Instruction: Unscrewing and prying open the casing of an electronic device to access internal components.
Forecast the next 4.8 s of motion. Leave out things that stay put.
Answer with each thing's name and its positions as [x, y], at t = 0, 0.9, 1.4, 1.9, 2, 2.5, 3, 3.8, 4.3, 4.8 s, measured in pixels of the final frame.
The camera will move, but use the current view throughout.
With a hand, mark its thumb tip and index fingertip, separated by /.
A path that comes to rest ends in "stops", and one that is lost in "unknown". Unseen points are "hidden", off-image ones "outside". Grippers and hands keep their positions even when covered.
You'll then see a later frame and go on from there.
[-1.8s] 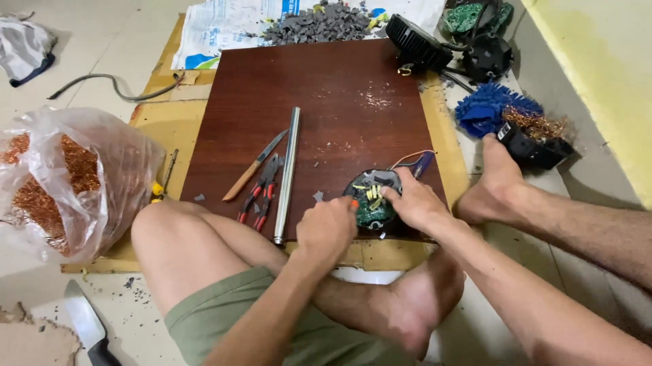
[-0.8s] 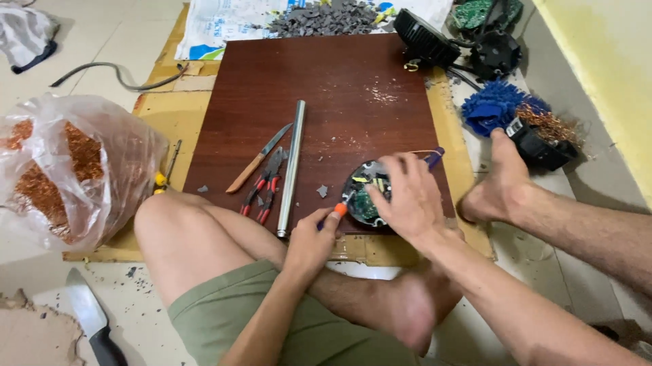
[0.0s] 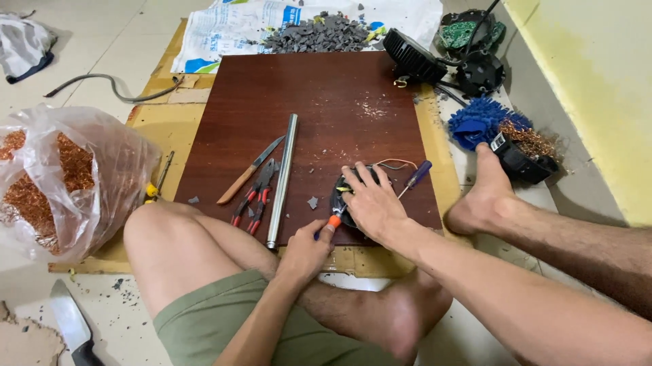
round black casing with green circuit board: [359, 200] [361, 201] [365, 203] [371, 198] [371, 198] [371, 198] [371, 198] [370, 203] [379, 211] [382, 215]
orange and blue screwdriver: [334, 222] [338, 222] [337, 220] [339, 223] [340, 222] [338, 222] [338, 223] [351, 211] [355, 213] [359, 213]
black bowl of copper scraps: [527, 155] [527, 155] [527, 155] [520, 154] [521, 154] [514, 148] [526, 149] [523, 157] stops
left hand: [330, 230]/[331, 228] [334, 229]/[333, 227] [335, 230]/[333, 227] [336, 232]/[333, 227] [337, 232]/[333, 227] [334, 232]/[334, 228] [336, 233]/[330, 225] [349, 213]/[350, 209] [351, 215]/[353, 209] [354, 218]/[357, 218]
right hand: [352, 208]/[349, 197] [354, 204]/[353, 196] [349, 189]/[355, 185] [543, 136]/[542, 135] [543, 146]/[539, 141] [514, 176]/[516, 173] [520, 168]/[539, 168] [385, 188]/[385, 175] [385, 191]/[384, 181] [386, 194]/[386, 185]

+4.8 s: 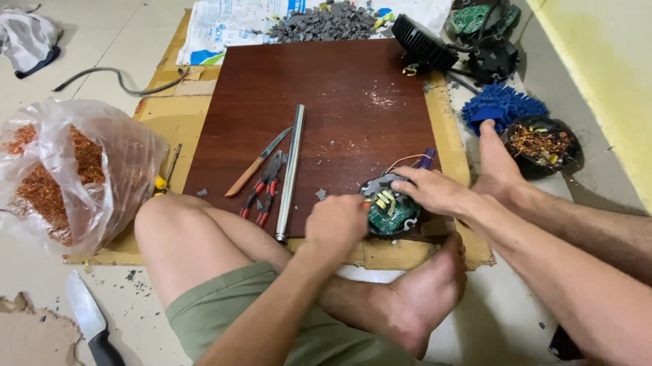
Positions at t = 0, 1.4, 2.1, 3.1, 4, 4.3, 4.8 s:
round black casing with green circuit board: [390, 206] [391, 216] [400, 219] [405, 219] stops
orange and blue screwdriver: [366, 204] [368, 223] [373, 213] [382, 225] [385, 225] [384, 223] [383, 220]
left hand: [361, 210]/[364, 209] [366, 224]/[364, 222] [370, 215]/[372, 215] [380, 230]/[384, 229] [379, 236]/[382, 228] [379, 230]/[381, 226] [377, 238]/[383, 224]
right hand: [394, 185]/[394, 176] [388, 181]/[384, 189] [406, 184]/[397, 191] [409, 186]/[399, 192] stops

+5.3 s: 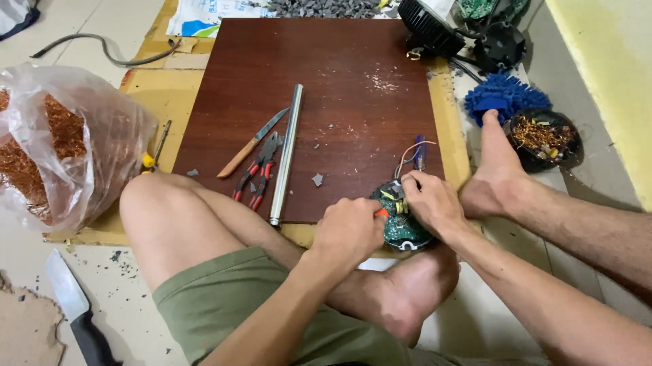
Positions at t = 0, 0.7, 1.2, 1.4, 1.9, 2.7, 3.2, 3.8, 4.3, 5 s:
round black casing with green circuit board: [402, 216] [412, 213] [400, 215] [403, 220] [398, 216] [388, 208] [393, 189] [390, 186] [383, 192] [394, 195]
orange and blue screwdriver: [381, 212] [380, 203] [379, 196] [377, 202] [375, 201] [367, 204] [364, 187] [377, 194] [368, 194] [433, 134]
left hand: [376, 219]/[379, 219] [386, 211]/[386, 210] [376, 195]/[376, 195] [374, 206]/[377, 204] [373, 206]/[373, 202] [367, 211]/[368, 197] [366, 193]/[366, 181] [376, 199]/[378, 196] [367, 197]/[363, 197] [324, 203]/[318, 200]
right hand: [456, 137]/[448, 145] [410, 178]/[403, 184] [402, 177]/[400, 174] [386, 201]/[393, 190] [390, 187]/[395, 185] [383, 184]/[386, 184] [404, 162]/[410, 148] [407, 167]/[409, 160] [378, 203]/[371, 183] [426, 147]/[424, 149]

